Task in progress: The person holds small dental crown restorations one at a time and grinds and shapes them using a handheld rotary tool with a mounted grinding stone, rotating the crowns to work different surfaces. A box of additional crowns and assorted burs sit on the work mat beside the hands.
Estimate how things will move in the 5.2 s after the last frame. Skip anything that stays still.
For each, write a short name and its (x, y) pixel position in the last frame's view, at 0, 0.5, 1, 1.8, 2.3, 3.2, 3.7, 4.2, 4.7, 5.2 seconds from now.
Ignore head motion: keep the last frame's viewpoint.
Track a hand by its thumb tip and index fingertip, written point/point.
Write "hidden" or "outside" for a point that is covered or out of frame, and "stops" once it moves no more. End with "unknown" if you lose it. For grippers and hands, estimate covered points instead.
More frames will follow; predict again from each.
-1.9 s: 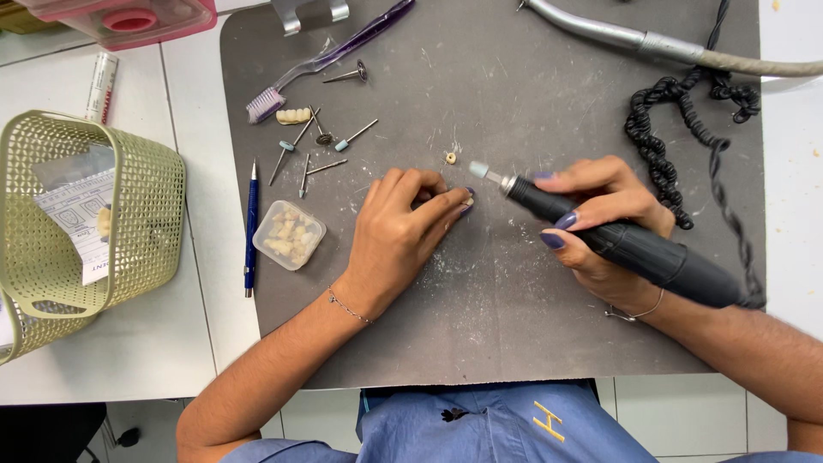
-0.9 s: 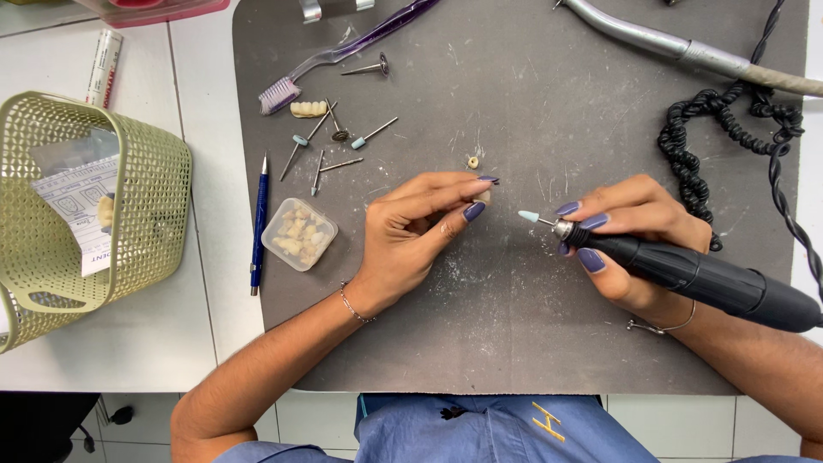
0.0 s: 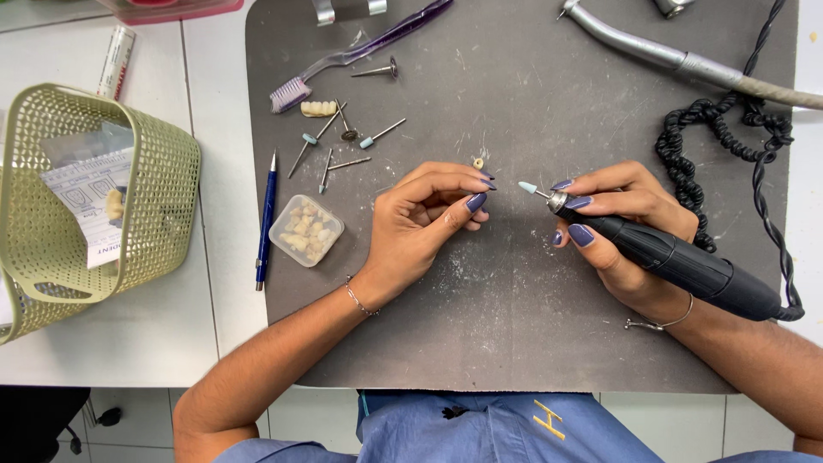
black handheld rotary tool: (658, 253) (650, 264) (652, 273) (660, 279) (677, 287) (678, 286) (680, 286) (678, 285) (675, 285) (680, 275)
small ivory dental crown: (484, 193) (480, 197) (478, 200) (495, 226) (505, 242) (509, 249) stops
left hand: (469, 204)/(481, 188) (465, 204)/(473, 186) (465, 217)/(468, 191) (474, 234)/(480, 208) (484, 253)/(497, 221) (489, 253)/(496, 198) (490, 253)/(495, 202) stops
right hand: (577, 227)/(580, 207) (565, 238)/(571, 220) (567, 255)/(578, 234) (569, 276)/(573, 248) (561, 278)/(568, 260) (563, 279)/(568, 260) (565, 280)/(568, 260) (564, 281)/(567, 264) (565, 287)/(562, 263) (572, 272)/(573, 260)

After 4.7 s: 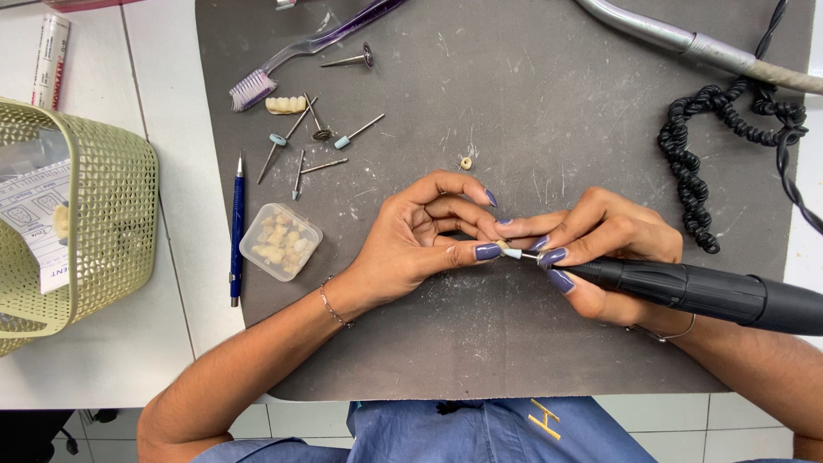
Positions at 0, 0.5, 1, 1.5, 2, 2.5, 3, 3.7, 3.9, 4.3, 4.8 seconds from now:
black handheld rotary tool: (675, 287) (681, 276) (677, 276) (668, 268) (675, 270) stops
small ivory dental crown: (502, 246) (504, 252) (503, 248) (494, 226) (499, 240) stops
left hand: (481, 252)/(482, 200) (479, 251)/(485, 202) (481, 246)/(485, 199) (476, 235)/(480, 186) (478, 249)/(484, 210) (479, 255)/(485, 217) (479, 255)/(484, 219) (477, 252)/(485, 221) (479, 249)/(484, 222) (479, 253)/(483, 218) (477, 247)/(437, 238)
right hand: (560, 288)/(557, 262) (567, 272)/(568, 260) (562, 272)/(565, 254) (563, 259)/(573, 236) (562, 271)/(569, 248) (559, 270)/(564, 251) (558, 274)/(563, 255) (559, 270)/(569, 248) stops

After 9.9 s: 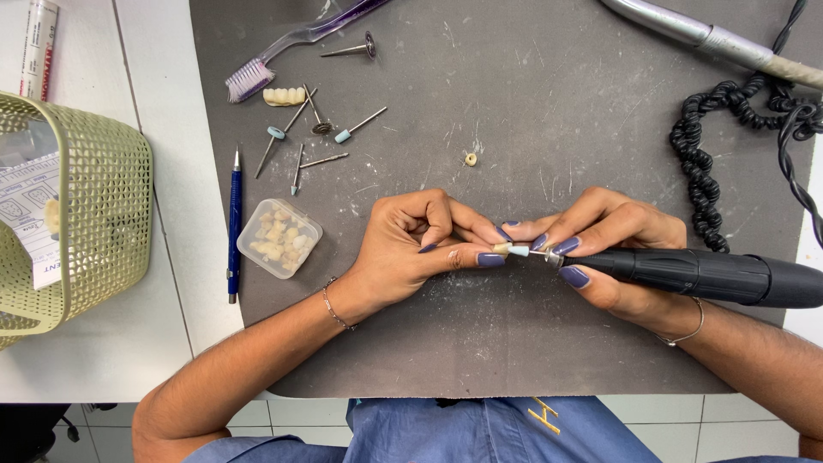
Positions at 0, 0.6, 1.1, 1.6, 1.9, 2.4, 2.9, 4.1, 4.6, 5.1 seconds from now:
black handheld rotary tool: (679, 271) (677, 273) (675, 272) (677, 271) (677, 270) (685, 262) (684, 262) (676, 269) (661, 278) (667, 289)
small ivory dental crown: (502, 248) (501, 251) (499, 248) (501, 250) (502, 251) (497, 233) (497, 234) (494, 228) (488, 225) (499, 233)
left hand: (478, 247)/(426, 244) (478, 250)/(423, 244) (475, 247)/(424, 244) (477, 250)/(425, 243) (478, 250)/(425, 243) (474, 233)/(435, 230) (473, 226)/(456, 214) (470, 226)/(471, 211) (471, 231)/(458, 207) (488, 238)/(475, 174)
right hand: (564, 272)/(569, 250) (558, 276)/(560, 262) (559, 269)/(568, 246) (561, 274)/(569, 253) (561, 278)/(564, 261) (588, 245)/(599, 221) (595, 246)/(598, 223) (591, 257)/(592, 234) (564, 263)/(577, 228) (574, 266)/(590, 235)

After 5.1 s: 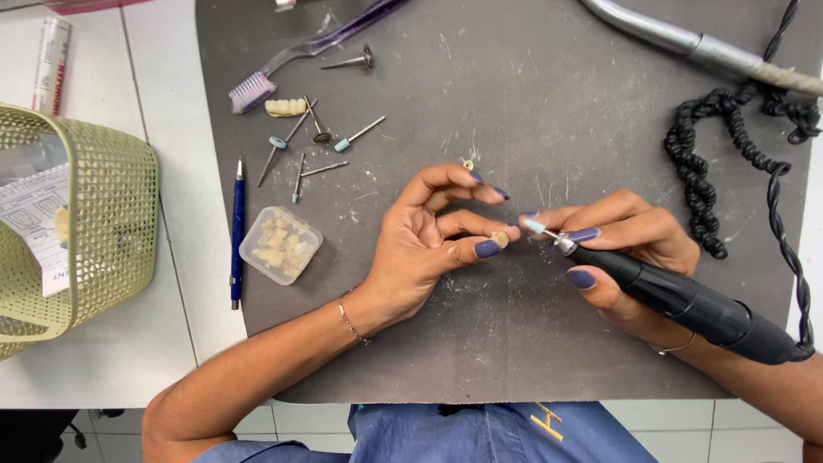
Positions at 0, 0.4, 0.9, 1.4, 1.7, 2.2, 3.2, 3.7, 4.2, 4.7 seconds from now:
black handheld rotary tool: (666, 295) (646, 316) (642, 324) (650, 322) (652, 324) (658, 321) (670, 318) (661, 312) (660, 310) (668, 318)
left hand: (487, 244)/(474, 181) (488, 255)/(471, 181) (491, 253)/(482, 199) (487, 252)/(479, 198) (484, 252)/(476, 197) (487, 254)/(475, 195) (484, 247)/(473, 194) (486, 250)/(475, 195) stops
right hand: (573, 272)/(588, 240) (551, 297)/(571, 262) (543, 297)/(565, 268) (547, 302)/(563, 274) (548, 304)/(562, 278) (553, 301)/(562, 271) (564, 301)/(569, 274) (553, 291)/(559, 266) (553, 291)/(558, 265) (562, 292)/(566, 272)

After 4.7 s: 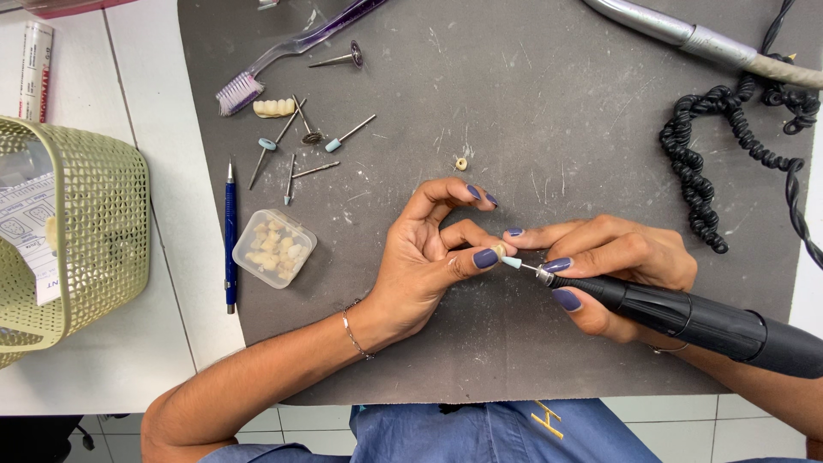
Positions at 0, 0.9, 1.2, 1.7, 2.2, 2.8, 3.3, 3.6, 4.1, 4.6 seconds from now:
black handheld rotary tool: (669, 313) (670, 298) (668, 297) (670, 302) (666, 305) (665, 301) (664, 303) (681, 271) (660, 294) (653, 297)
small ivory dental crown: (499, 250) (495, 259) (494, 259) (493, 259) (490, 259) (490, 259) (488, 258) (480, 232) (478, 237) (475, 228)
left hand: (487, 252)/(472, 197) (481, 262)/(468, 197) (479, 260)/(467, 197) (476, 260)/(465, 197) (475, 262)/(462, 198) (476, 263)/(463, 198) (475, 262)/(462, 198) (463, 231)/(453, 186) (459, 226)/(456, 201) (467, 243)/(456, 206)
right hand: (560, 288)/(565, 268) (558, 296)/(557, 276) (554, 297)/(555, 274) (557, 302)/(556, 277) (555, 309)/(552, 279) (547, 297)/(552, 274) (548, 300)/(553, 277) (578, 245)/(588, 222) (561, 273)/(574, 241) (555, 274)/(568, 242)

